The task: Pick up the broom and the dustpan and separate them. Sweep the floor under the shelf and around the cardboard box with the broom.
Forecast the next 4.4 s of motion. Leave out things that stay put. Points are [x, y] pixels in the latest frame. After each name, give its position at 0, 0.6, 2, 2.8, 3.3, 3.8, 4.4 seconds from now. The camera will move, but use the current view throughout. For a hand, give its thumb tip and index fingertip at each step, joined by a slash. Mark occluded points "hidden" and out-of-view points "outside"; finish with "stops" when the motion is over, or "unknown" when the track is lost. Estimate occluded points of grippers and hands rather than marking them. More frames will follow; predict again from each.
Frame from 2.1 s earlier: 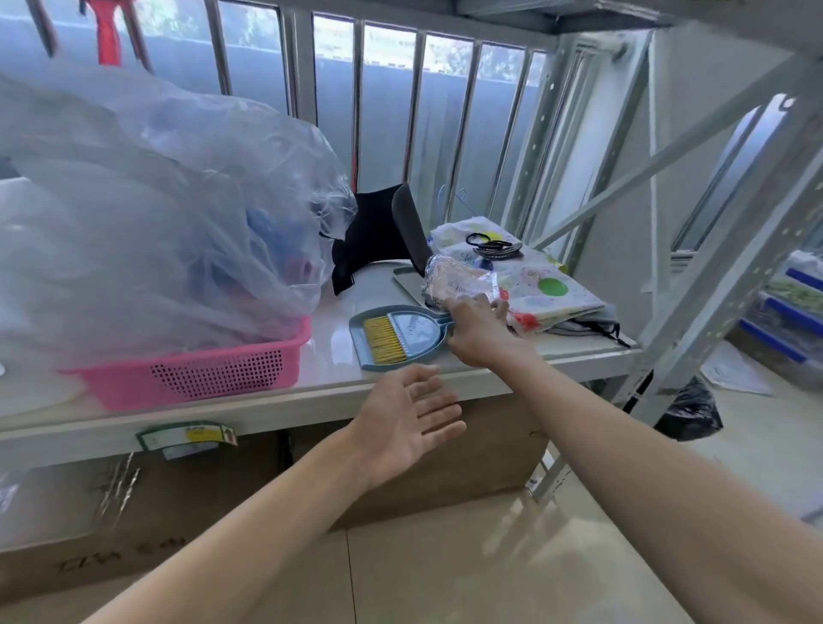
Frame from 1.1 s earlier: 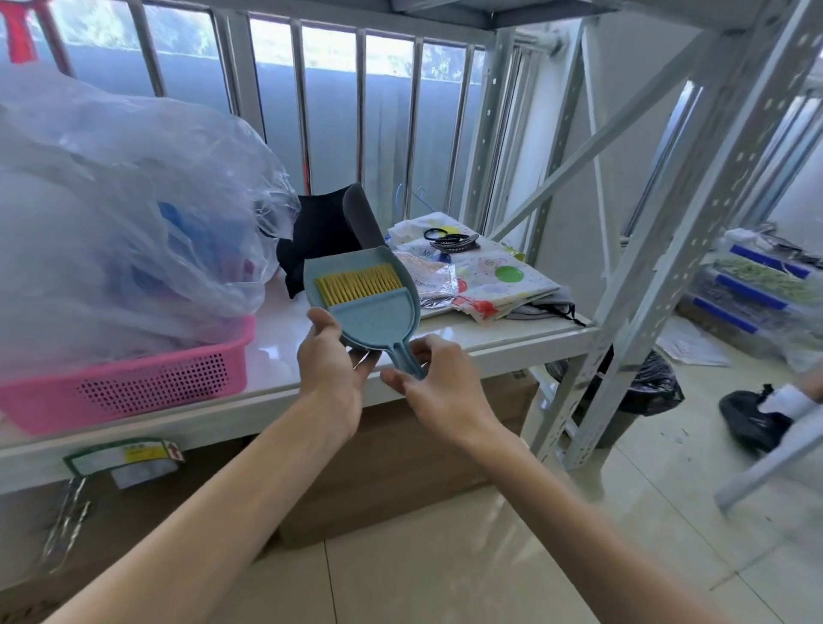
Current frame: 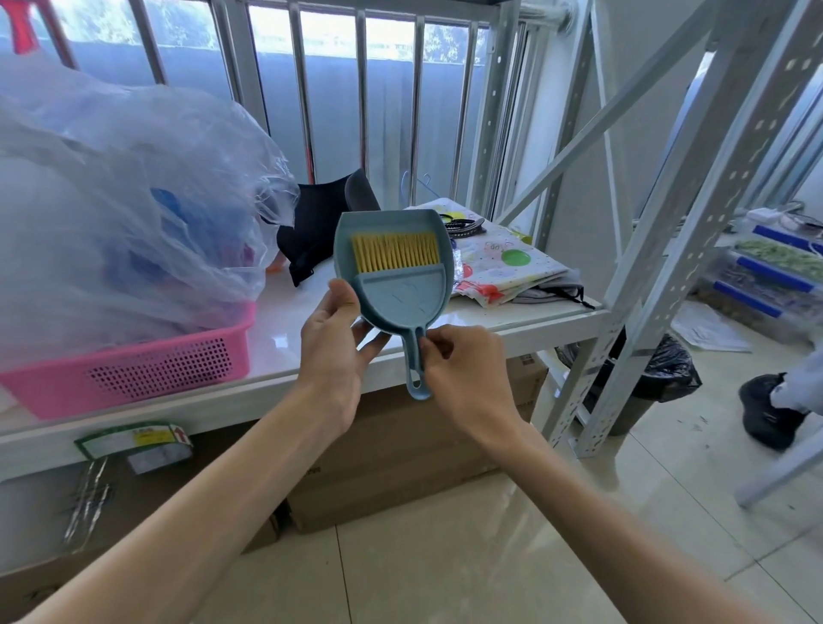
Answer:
small blue hand broom with yellow bristles: [400, 277] [437, 252] [423, 272] [417, 280] [449, 278] [363, 339] [140, 530]
small blue dustpan: [395, 268] [347, 285] [347, 335] [348, 322] [352, 318] [322, 342] [322, 342]
left hand: [346, 278]/[378, 273] [321, 291]/[341, 294] [369, 354]/[379, 374] [353, 347]/[375, 334] [372, 349]/[384, 299] [311, 417]/[319, 362] [16, 605]/[26, 539]
right hand: [423, 336]/[419, 360] [467, 307]/[456, 305] [468, 307]/[464, 305] [463, 312]/[457, 313] [486, 320]/[474, 311] [401, 368]/[402, 383] [208, 531]/[224, 548]

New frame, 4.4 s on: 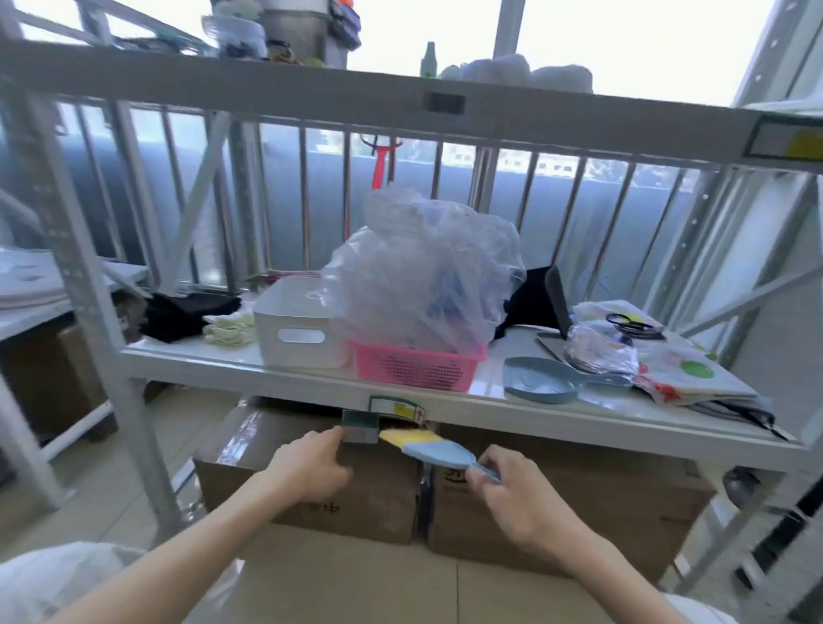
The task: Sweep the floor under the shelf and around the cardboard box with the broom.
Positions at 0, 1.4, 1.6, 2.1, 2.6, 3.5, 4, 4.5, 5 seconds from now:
small blue hand broom with yellow bristles: [431, 449] [183, 529] [181, 506] [179, 493] [176, 474] [177, 487] [157, 498] [188, 462] [179, 493]
green and clear wrapper scrap: hidden hidden hidden hidden hidden hidden [161, 546] [179, 556] [179, 556]
left hand: [348, 467]/[345, 438] [130, 439]/[98, 431] [134, 432]/[101, 408] [150, 408]/[126, 395] [138, 408]/[129, 406] [141, 406]/[128, 402] stops
right hand: [469, 464]/[474, 479] [201, 532]/[208, 543] [194, 504]/[206, 515] [183, 496]/[194, 497] [171, 495]/[177, 501] [165, 511]/[176, 512] [169, 516]/[162, 522] [175, 500]/[190, 490] [168, 533]/[177, 531]

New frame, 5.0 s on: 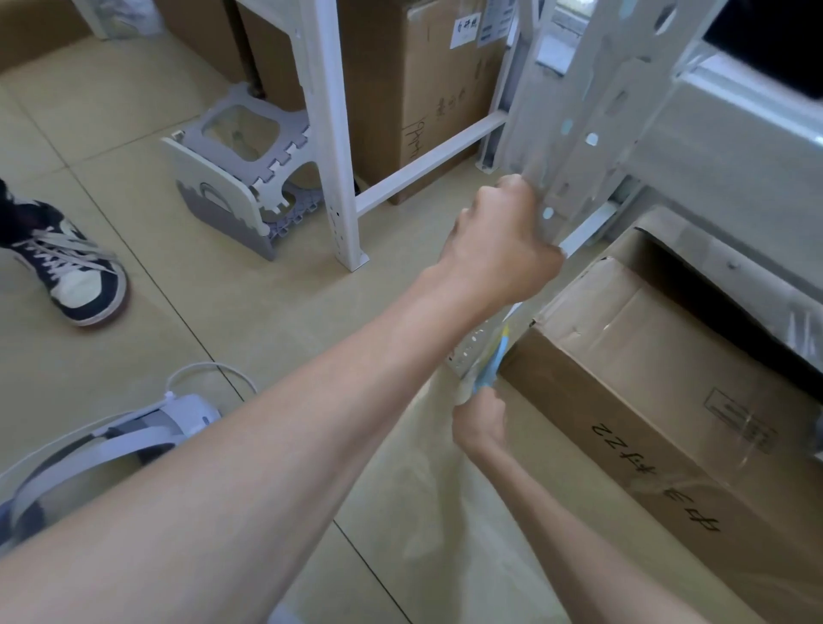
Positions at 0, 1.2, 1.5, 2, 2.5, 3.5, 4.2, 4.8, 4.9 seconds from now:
small blue hand broom with yellow bristles: [492, 358] [503, 347] [501, 351] [497, 354] [509, 349] [504, 372] [507, 338] [509, 341] [509, 333]
right hand: [473, 409]/[477, 404] [503, 402]/[495, 397] [495, 399]/[492, 394] [498, 383]/[491, 391] [498, 384]/[499, 383] [489, 410]/[486, 411] [486, 373]/[486, 375] [507, 387]/[503, 386] [505, 388]/[498, 385]

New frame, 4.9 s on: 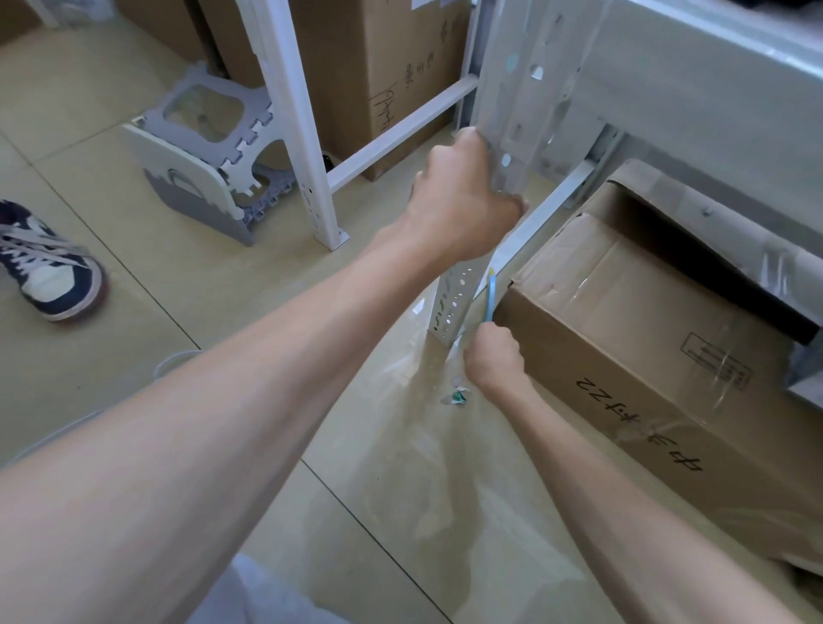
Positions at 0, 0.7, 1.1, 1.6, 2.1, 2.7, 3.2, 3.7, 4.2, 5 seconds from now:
small blue hand broom with yellow bristles: [490, 296] [486, 321] [490, 305] [488, 351] [434, 389] [522, 401] [506, 390] [416, 403] [496, 413] [534, 434]
left hand: [529, 193]/[488, 159] [529, 193]/[491, 154] [527, 192]/[488, 155] [531, 192]/[489, 154] [533, 191]/[492, 152] [544, 192]/[498, 152] [541, 191]/[490, 153] [539, 191]/[488, 151] [545, 194]/[499, 147] [706, 458]/[755, 383]
right hand: [488, 350]/[482, 348] [493, 367]/[487, 369] [476, 349]/[471, 352] [505, 375]/[504, 383] [470, 402]/[475, 406] [546, 419]/[565, 443] [532, 412]/[549, 439] [441, 413]/[447, 437] [520, 431]/[521, 435] [559, 451]/[552, 471]

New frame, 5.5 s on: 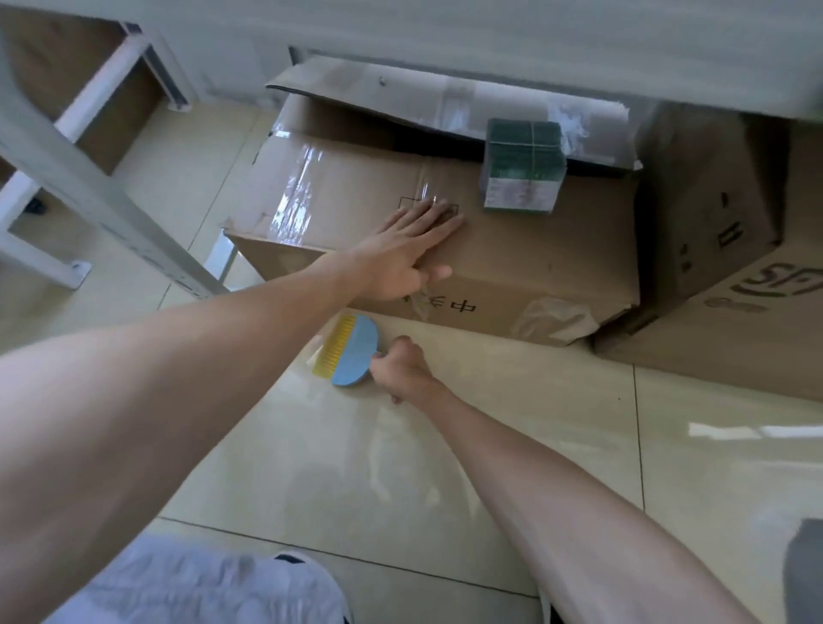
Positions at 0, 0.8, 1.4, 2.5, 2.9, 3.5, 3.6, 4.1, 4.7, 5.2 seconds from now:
small blue hand broom with yellow bristles: [350, 349] [499, 379] [427, 393] [520, 377] [573, 392] [626, 399] [634, 379] [640, 351] [635, 299] [605, 309]
left hand: [446, 264]/[457, 209] [559, 283]/[495, 213] [541, 287]/[492, 222] [538, 286]/[489, 218] [540, 285]/[489, 233] [539, 290]/[483, 234] [541, 289]/[483, 233] [538, 284]/[488, 227] [520, 271]/[473, 217] [520, 273]/[475, 211]
right hand: [378, 355]/[386, 360] [525, 396]/[531, 402] [455, 399]/[460, 421] [545, 403]/[539, 414] [600, 425]/[591, 437] [644, 443]/[637, 455] [652, 425]/[638, 433] [654, 400]/[647, 395] [640, 363]/[646, 337] [598, 346]/[601, 341]

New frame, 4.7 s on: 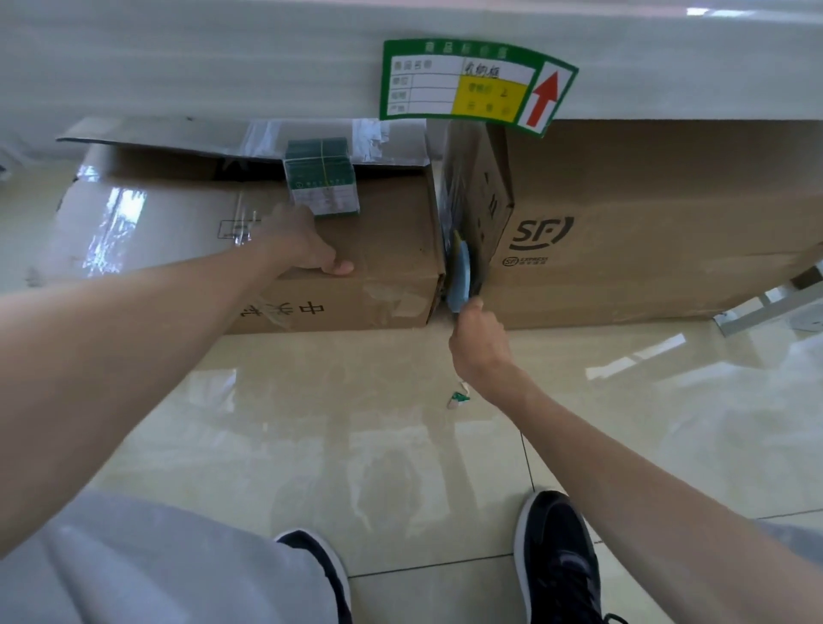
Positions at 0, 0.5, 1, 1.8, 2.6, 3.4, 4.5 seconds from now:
small blue hand broom with yellow bristles: [458, 273] [448, 287] [457, 354] [458, 332] hidden [454, 252] hidden
right hand: [473, 326]/[477, 303] [447, 320]/[453, 316] [465, 381]/[475, 380] [454, 373]/[453, 375] [448, 313]/[449, 287] [449, 306]/[450, 293] [453, 298]/[449, 290]

